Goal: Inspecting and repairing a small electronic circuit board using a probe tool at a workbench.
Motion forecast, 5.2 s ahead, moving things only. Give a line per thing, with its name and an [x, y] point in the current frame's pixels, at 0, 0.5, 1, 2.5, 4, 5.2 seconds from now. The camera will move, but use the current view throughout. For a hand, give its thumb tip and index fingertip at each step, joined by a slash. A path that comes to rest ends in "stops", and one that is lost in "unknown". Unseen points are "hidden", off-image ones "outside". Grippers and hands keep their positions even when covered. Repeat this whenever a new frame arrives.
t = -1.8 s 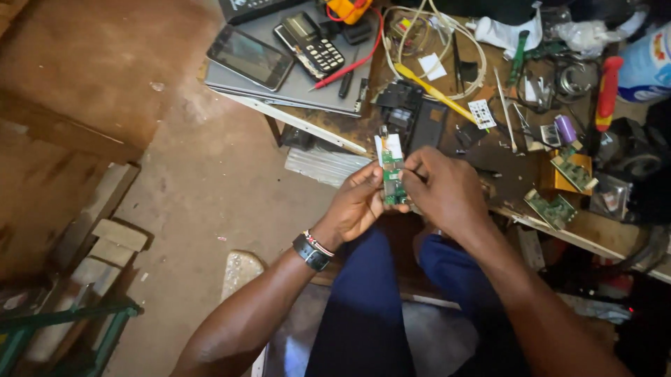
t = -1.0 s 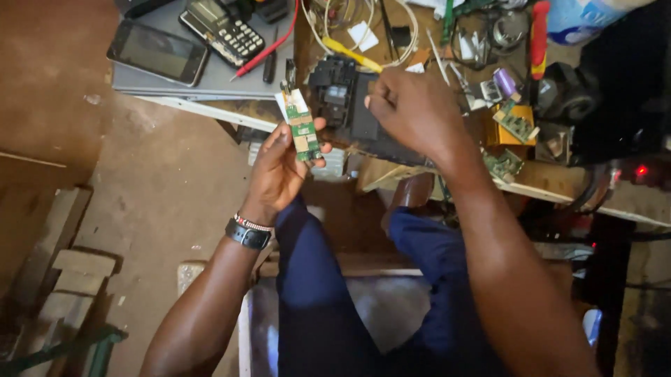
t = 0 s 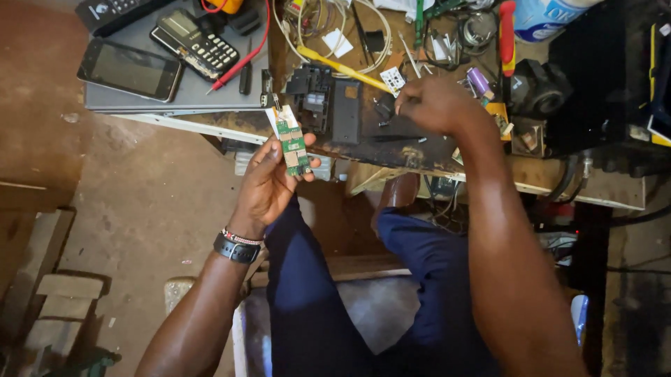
green circuit board with small screen: [291, 145] [292, 145] [300, 149] [311, 162] [322, 172] [298, 155]
black phone battery with green stripe: [385, 106] [385, 106] [385, 106] [395, 78] [327, 168] [338, 168]
yellow stick tool: [346, 69] [346, 69] [346, 69] [355, 56] [344, 60] [344, 60]
left hand: [278, 145]/[297, 127] [280, 145]/[298, 127] [286, 149]/[305, 133] [299, 158]/[317, 156] [308, 172]/[331, 154] [280, 158]/[307, 133]
right hand: [398, 107]/[399, 110] [397, 110]/[395, 108] [396, 113]/[397, 105] [407, 64]/[406, 59] [328, 150]/[321, 141] [311, 167]/[313, 178]

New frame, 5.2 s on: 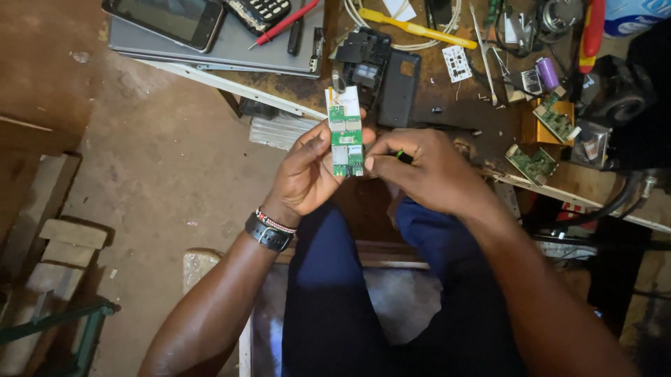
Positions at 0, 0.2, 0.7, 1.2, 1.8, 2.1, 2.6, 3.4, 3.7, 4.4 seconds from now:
green circuit board with small screen: [346, 136] [347, 137] [360, 147] [362, 156] [362, 157] [361, 156] [348, 144] stops
black phone battery with green stripe: [402, 159] [409, 144] [376, 153] [371, 147] [368, 153] [368, 155] [352, 143] stops
left hand: [328, 137]/[359, 112] [328, 134]/[358, 111] [350, 148]/[372, 131] [352, 147]/[375, 138] [350, 147]/[374, 136] [349, 150]/[374, 136] [337, 136]/[360, 124] [333, 136]/[351, 126] [333, 135]/[352, 124] [334, 136]/[355, 130]
right hand: [367, 154]/[366, 166] [381, 152]/[381, 149] [378, 142]/[374, 117] [369, 147]/[376, 116] [366, 152]/[370, 124] [364, 156]/[368, 137] [348, 175]/[363, 147] [340, 178]/[352, 144] [338, 181]/[353, 148] [345, 182]/[355, 149]

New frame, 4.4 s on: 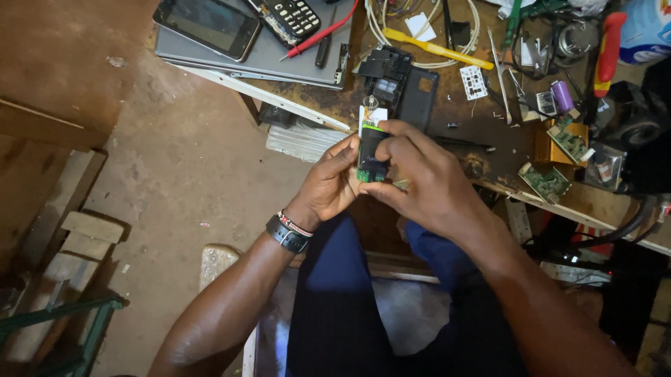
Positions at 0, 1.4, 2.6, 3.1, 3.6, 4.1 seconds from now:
green circuit board with small screen: [370, 150] [524, 75] [592, 80] [588, 72] [588, 62] [503, 105]
long black tweezers: [448, 24] [448, 24] hidden hidden hidden [304, 176]
left hand: [355, 143]/[375, 139] [371, 149]/[372, 159] [461, 22]/[456, 4] [457, 18]/[445, 22] [449, 51]/[445, 38] [320, 157]/[321, 141]
right hand: [365, 186]/[377, 154] [569, 66]/[544, 65] [627, 85]/[601, 84] [619, 79]/[601, 81] [626, 65]/[612, 74] [569, 116]/[555, 120]

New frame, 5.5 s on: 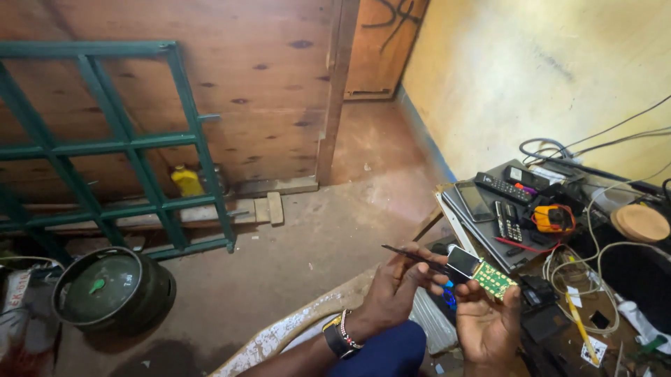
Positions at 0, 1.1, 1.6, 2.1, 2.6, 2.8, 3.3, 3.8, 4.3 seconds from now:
green circuit board with small screen: [482, 274] [528, 299] [517, 297] [481, 287] [483, 288] [483, 288] [491, 281] [502, 282] [507, 291]
black phone battery with green stripe: hidden hidden [528, 293] [487, 287] [490, 288] [490, 289] [499, 283] [516, 279] [519, 287]
long black tweezers: [419, 259] [461, 269] [450, 271] [443, 267] [444, 270] [444, 269] [443, 261] [431, 275] [464, 300]
left hand: [426, 264]/[431, 260] [495, 286]/[508, 279] [482, 293]/[487, 291] [465, 283]/[471, 283] [463, 287]/[469, 284] [464, 287]/[468, 283] [455, 274]/[473, 283] [456, 283]/[462, 275] [495, 298]/[489, 289]
right hand: [516, 286]/[493, 279] [562, 327]/[520, 291] [529, 330]/[535, 315] [469, 300]/[495, 293] [473, 303]/[500, 294] [473, 303]/[500, 295] [496, 306]/[508, 298] [535, 305]/[517, 294] [540, 324]/[511, 298]

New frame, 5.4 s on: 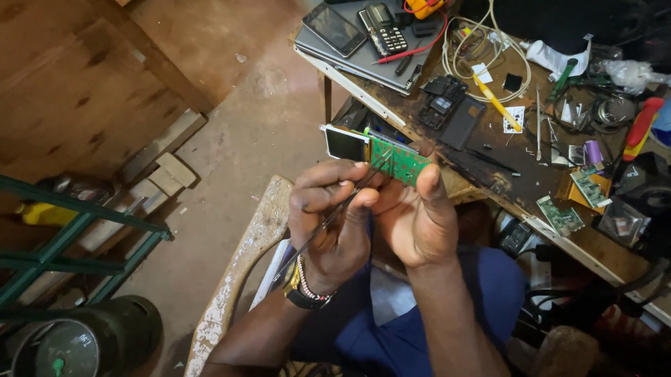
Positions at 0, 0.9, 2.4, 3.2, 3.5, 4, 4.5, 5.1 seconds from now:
green circuit board with small screen: [382, 155] [380, 154] [376, 162] [375, 160] [367, 166] [371, 163] [373, 162] [375, 158]
black phone battery with green stripe: [391, 141] [389, 141] [384, 149] [384, 148] [376, 156] [381, 150] [382, 147] [384, 144]
long black tweezers: [329, 218] [327, 210] [327, 224] [326, 225] [307, 230] [291, 228] [313, 248] [281, 212]
left hand: [370, 191]/[347, 192] [366, 185]/[342, 187] [359, 198]/[341, 199] [364, 198]/[344, 197] [359, 189]/[341, 191] [337, 194]/[326, 186] [366, 198]/[357, 192] [306, 202]/[302, 188]
right hand: [425, 178]/[403, 151] [426, 167]/[402, 144] [423, 184]/[404, 153] [421, 184]/[402, 153] [408, 189]/[394, 158] [416, 183]/[397, 158] [421, 173]/[398, 150] [422, 175]/[402, 152]

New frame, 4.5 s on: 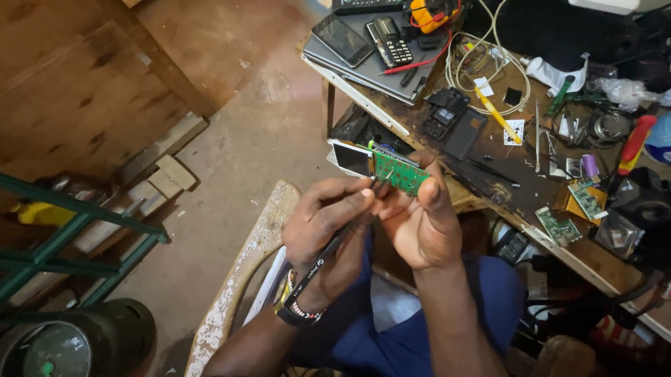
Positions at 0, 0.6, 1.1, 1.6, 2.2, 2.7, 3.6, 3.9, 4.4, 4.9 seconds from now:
long black tweezers: [330, 249] [298, 214] [330, 214] [332, 217] [345, 215] [344, 214] [342, 215] [341, 216] [343, 222] [342, 223]
left hand: [381, 202]/[374, 196] [324, 205]/[318, 191] [360, 212]/[356, 194] [359, 211]/[353, 187] [369, 207]/[362, 189] [368, 207]/[360, 190] [367, 206]/[361, 192] [364, 205]/[358, 194] [368, 208]/[360, 194] [365, 211]/[360, 196]

